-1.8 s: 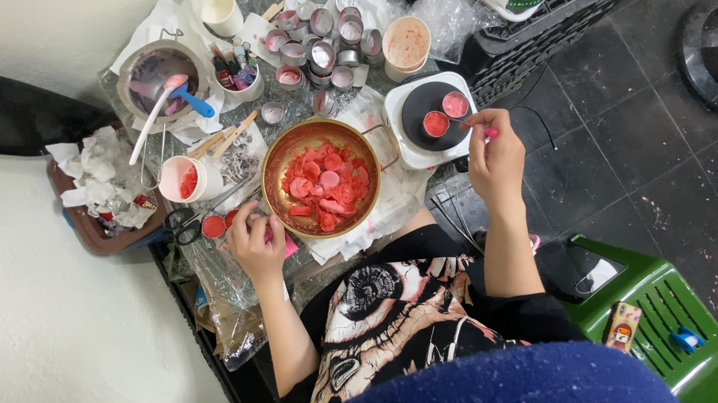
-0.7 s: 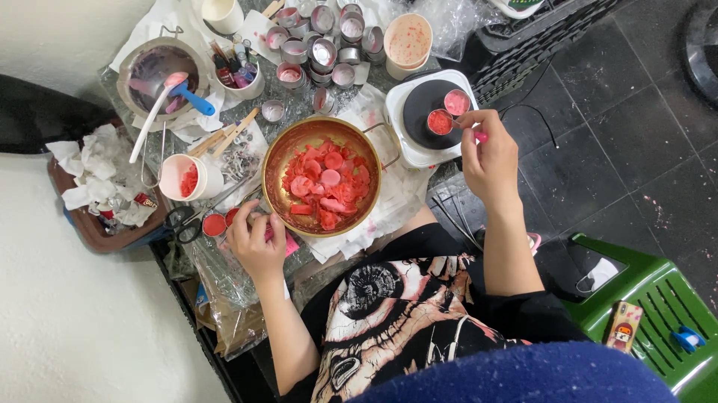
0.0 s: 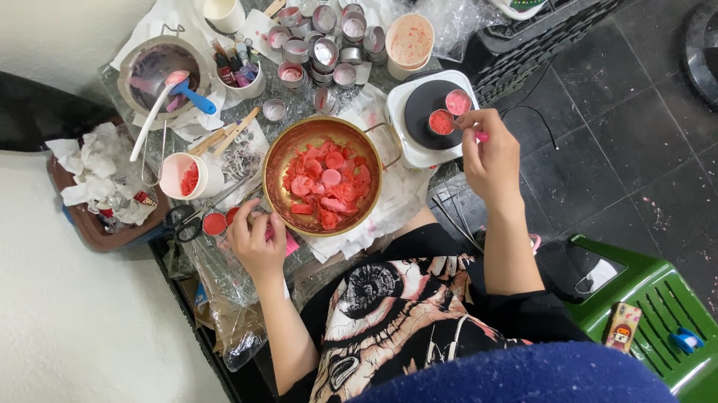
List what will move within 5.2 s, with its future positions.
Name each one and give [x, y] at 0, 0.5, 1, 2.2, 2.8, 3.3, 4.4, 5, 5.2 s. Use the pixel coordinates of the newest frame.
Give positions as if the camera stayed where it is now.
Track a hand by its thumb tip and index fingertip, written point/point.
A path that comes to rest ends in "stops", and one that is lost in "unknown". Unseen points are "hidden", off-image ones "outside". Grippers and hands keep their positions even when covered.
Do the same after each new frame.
pink-handled needle tool: [473, 132] [474, 139] [482, 130] [476, 117] [472, 121] [476, 128] [489, 110] [488, 116] [494, 112]
right hand: [470, 128]/[467, 123] [470, 133]/[470, 132] [485, 120]/[478, 124] [476, 109]/[470, 114] [468, 113]/[464, 119] [477, 118]/[471, 124] [493, 100]/[489, 107] [489, 108]/[485, 111] [496, 105]/[491, 108]

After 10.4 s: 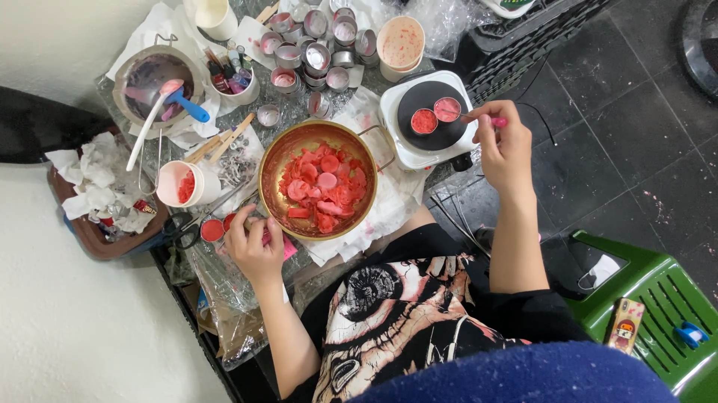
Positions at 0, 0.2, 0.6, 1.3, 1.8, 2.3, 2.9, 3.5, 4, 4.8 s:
pink-handled needle tool: [486, 119] [487, 121] [491, 118] [490, 110] [467, 124] [463, 125] [466, 125] [468, 127] [465, 112] [456, 117]
right hand: [483, 113]/[478, 113] [488, 114]/[483, 115] [492, 111]/[488, 114] [489, 102]/[485, 108] [469, 115]/[463, 119] [460, 117]/[456, 123] [462, 117]/[460, 126] [463, 120]/[460, 119] [462, 106]/[461, 111] [455, 113]/[453, 115]

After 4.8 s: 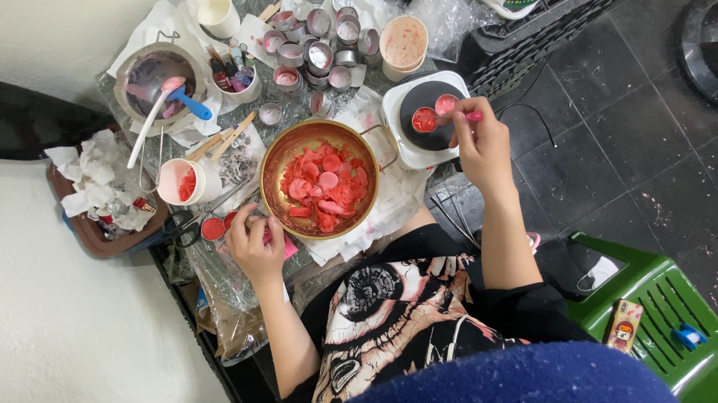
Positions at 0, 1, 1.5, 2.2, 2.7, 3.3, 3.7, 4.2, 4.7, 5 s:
pink-handled needle tool: [459, 116] [464, 124] [471, 121] [470, 122] [480, 105] [490, 117] [488, 119] [487, 122] [490, 123] [492, 117]
right hand: [457, 112]/[455, 115] [461, 118]/[457, 120] [470, 113]/[466, 116] [468, 114]/[464, 117] [481, 100]/[480, 102] [490, 109]/[487, 112] [487, 113]/[483, 116] [487, 114]/[483, 117] [495, 115]/[490, 116] [493, 111]/[487, 113]

